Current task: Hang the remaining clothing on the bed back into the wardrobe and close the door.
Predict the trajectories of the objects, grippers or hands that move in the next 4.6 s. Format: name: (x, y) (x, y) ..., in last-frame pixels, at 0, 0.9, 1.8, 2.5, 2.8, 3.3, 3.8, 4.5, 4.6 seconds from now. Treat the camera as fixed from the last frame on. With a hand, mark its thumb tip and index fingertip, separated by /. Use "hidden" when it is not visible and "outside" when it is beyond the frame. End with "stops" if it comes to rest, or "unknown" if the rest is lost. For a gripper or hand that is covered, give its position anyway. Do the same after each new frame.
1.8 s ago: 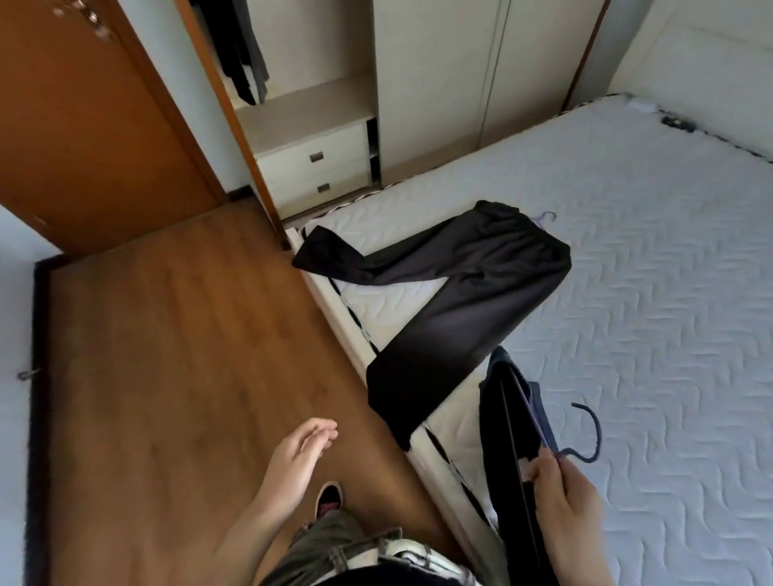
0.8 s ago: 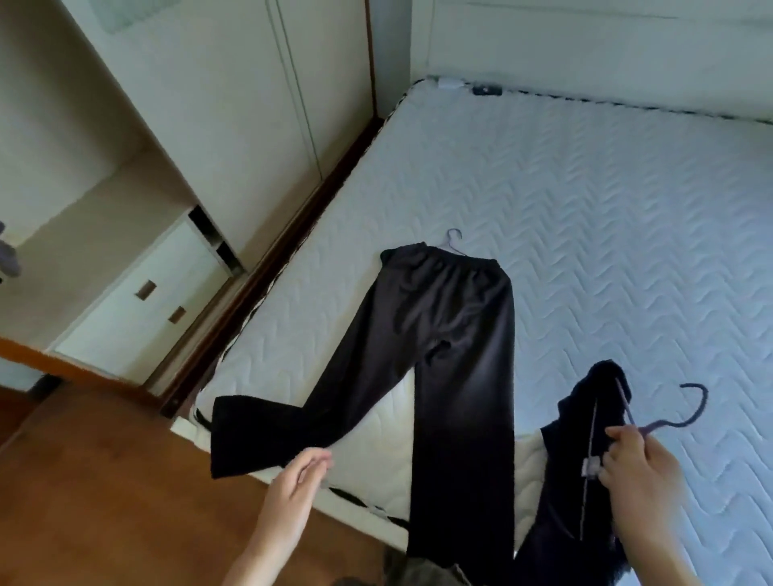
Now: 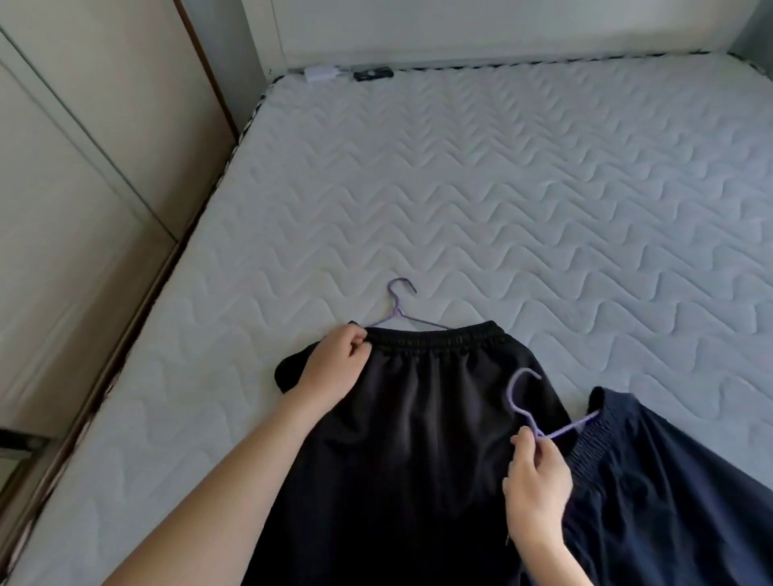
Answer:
black trousers on purple hanger: (405, 459) (407, 499) hidden hidden hidden hidden hidden hidden hidden
navy trousers on purple hanger: (658, 501) outside hidden hidden hidden hidden hidden hidden hidden
left hand: (367, 343)/(367, 338) (390, 357)/(384, 381) unknown
right hand: (527, 429)/(508, 440) (591, 455)/(553, 474) unknown

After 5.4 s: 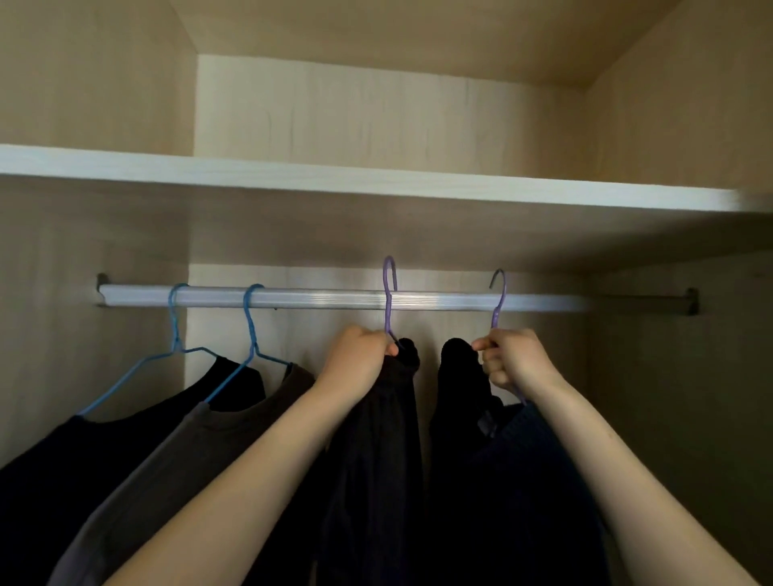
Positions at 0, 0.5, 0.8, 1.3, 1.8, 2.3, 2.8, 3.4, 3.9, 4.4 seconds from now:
black trousers on purple hanger: (374, 477) (373, 477) (381, 465) (389, 467) (390, 454) (390, 454) (390, 454) (390, 454) (454, 475) (530, 492)
navy trousers on purple hanger: (513, 489) (498, 488) (504, 477) (487, 471) (510, 480) (548, 489) (614, 502) (569, 497) stops
left hand: (392, 345)/(400, 354) (397, 363)/(408, 374) (405, 342)/(412, 352) (414, 365)/(415, 371) (376, 306)/(361, 298) (375, 306)/(354, 304) stops
right hand: (492, 335)/(476, 348) (479, 365)/(464, 378) (486, 339)/(472, 350) (477, 349)/(460, 356) (487, 354)/(476, 369) (539, 350)/(534, 364) (604, 350)/(599, 365) (404, 342)/(414, 367) (453, 364)/(448, 375) (530, 361)/(523, 376)

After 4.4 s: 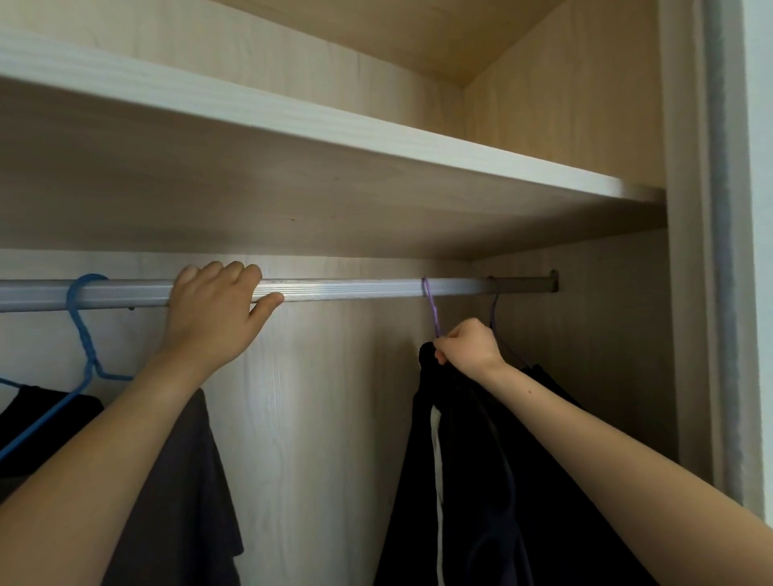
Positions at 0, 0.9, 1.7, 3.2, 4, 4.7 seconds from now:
black trousers on purple hanger: (457, 477) (430, 478) (392, 489) (400, 484) stops
grey T-shirt on blue hanger: (181, 501) (181, 501) (181, 501) (256, 535) outside outside
black Li-Ning shirt on blue hanger: (42, 429) (42, 429) (42, 429) (42, 429) outside outside
left hand: (278, 294)/(247, 296) (279, 294)/(247, 294) (274, 291)/(250, 288) (252, 387)/(261, 397) outside (42, 385)/(47, 412)
right hand: (442, 345)/(438, 361) (404, 351)/(406, 364) (386, 324)/(405, 340) (327, 284)/(322, 286) stops

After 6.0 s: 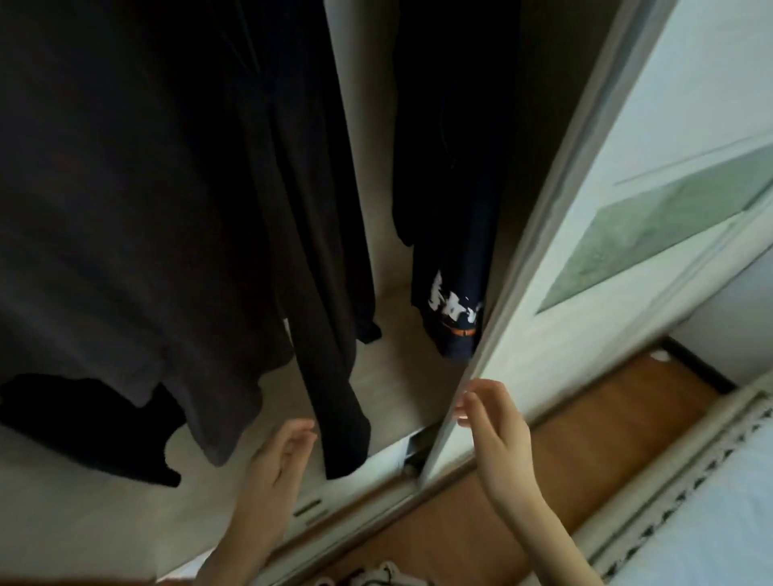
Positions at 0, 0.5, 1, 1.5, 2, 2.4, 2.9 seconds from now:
white sliding wardrobe door: (652, 236) (652, 236) (543, 287) (396, 374) (189, 473) outside outside
left hand: (313, 432)/(324, 425) (394, 425)/(402, 419) (324, 475)/(331, 472) outside/(204, 582) outside outside outside
right hand: (469, 393)/(463, 392) (506, 325)/(527, 312) (484, 332)/(508, 326) (350, 406)/(387, 390) (164, 512)/(211, 478) (34, 585)/(60, 559) outside

